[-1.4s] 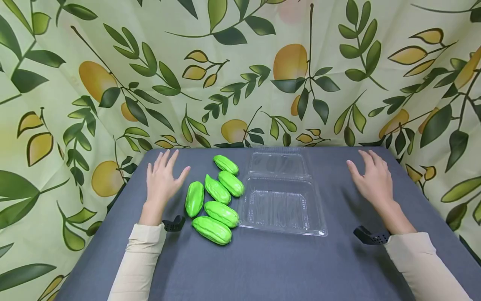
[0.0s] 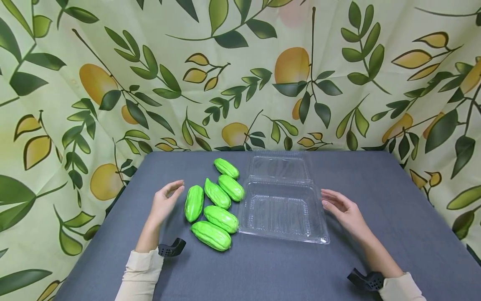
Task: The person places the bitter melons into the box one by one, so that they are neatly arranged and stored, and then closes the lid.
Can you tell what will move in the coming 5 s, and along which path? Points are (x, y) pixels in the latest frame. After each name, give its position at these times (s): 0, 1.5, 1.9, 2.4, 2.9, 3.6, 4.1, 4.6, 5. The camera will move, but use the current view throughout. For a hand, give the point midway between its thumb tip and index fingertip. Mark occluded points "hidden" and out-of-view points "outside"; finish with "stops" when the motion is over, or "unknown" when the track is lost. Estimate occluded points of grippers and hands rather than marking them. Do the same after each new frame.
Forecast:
green bitter melon: (194, 203) (195, 204) (193, 202) (193, 198) (197, 196) (209, 197) (219, 198) (226, 197) (234, 198)
left hand: (183, 184) (192, 199) (190, 199) (190, 194) (194, 192) (204, 192) (213, 193) (220, 192) (228, 192)

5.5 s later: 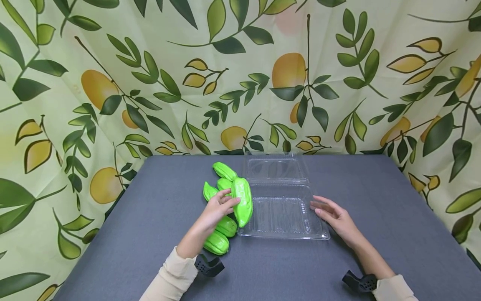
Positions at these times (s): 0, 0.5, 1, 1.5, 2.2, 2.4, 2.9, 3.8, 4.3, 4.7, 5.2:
green bitter melon: (242, 201) (254, 203) (263, 204) (277, 204) (288, 206) (291, 207) (299, 209) (302, 211) stops
left hand: (237, 196) (250, 197) (261, 197) (275, 198) (287, 201) (290, 202) (299, 203) (299, 207) (297, 206) (295, 210) (287, 215)

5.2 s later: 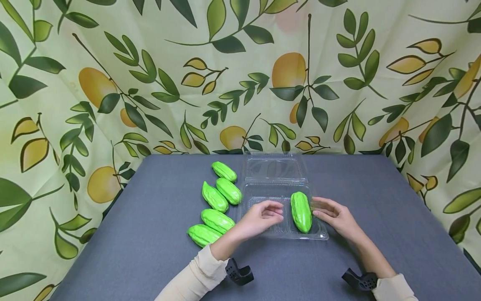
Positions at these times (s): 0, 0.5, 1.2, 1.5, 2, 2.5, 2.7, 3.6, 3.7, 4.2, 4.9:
green bitter melon: (207, 237) (207, 237) (207, 237) (207, 237) (207, 237) (207, 237) (209, 241) (208, 243) (208, 243) (208, 239) (215, 224)
left hand: (286, 215) (267, 213) (241, 217) (231, 221) (219, 229) (214, 234) (212, 236) (210, 244) (210, 244) (211, 240) (218, 225)

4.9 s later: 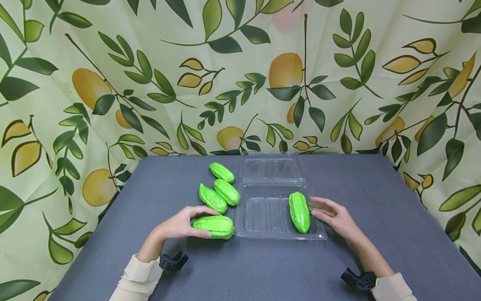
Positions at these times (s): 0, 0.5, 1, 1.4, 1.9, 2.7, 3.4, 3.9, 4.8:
green bitter melon: (213, 226) (218, 218) (223, 212) (226, 208) (231, 204) (241, 201) (252, 201) (262, 203) (275, 207)
left hand: (217, 227) (222, 217) (226, 207) (227, 200) (229, 194) (240, 192) (252, 193) (262, 194) (275, 199)

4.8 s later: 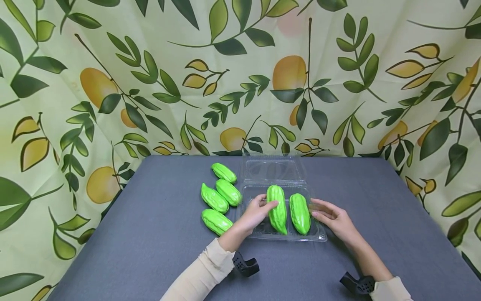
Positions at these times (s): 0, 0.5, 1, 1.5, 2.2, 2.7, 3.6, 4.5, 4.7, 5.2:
left hand: (277, 200) (281, 202) (282, 205) (281, 205) (276, 205) (269, 209) (234, 205) (215, 212) (216, 215) (219, 222)

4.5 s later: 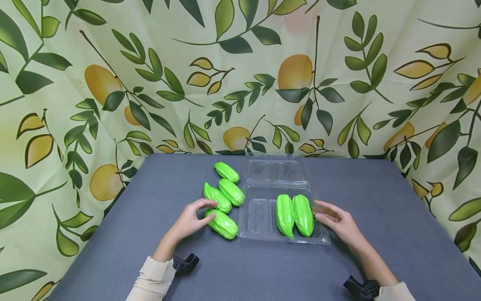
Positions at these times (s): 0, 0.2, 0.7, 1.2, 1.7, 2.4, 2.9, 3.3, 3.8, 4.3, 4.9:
green bitter melon: (222, 224) (221, 224) (222, 225) (222, 226) (223, 227) (219, 225) (216, 221) (216, 218) (216, 216) (217, 214) (218, 211)
left hand: (218, 211) (219, 215) (221, 222) (224, 226) (224, 228) (221, 226) (218, 223) (219, 220) (217, 216) (216, 211) (216, 206)

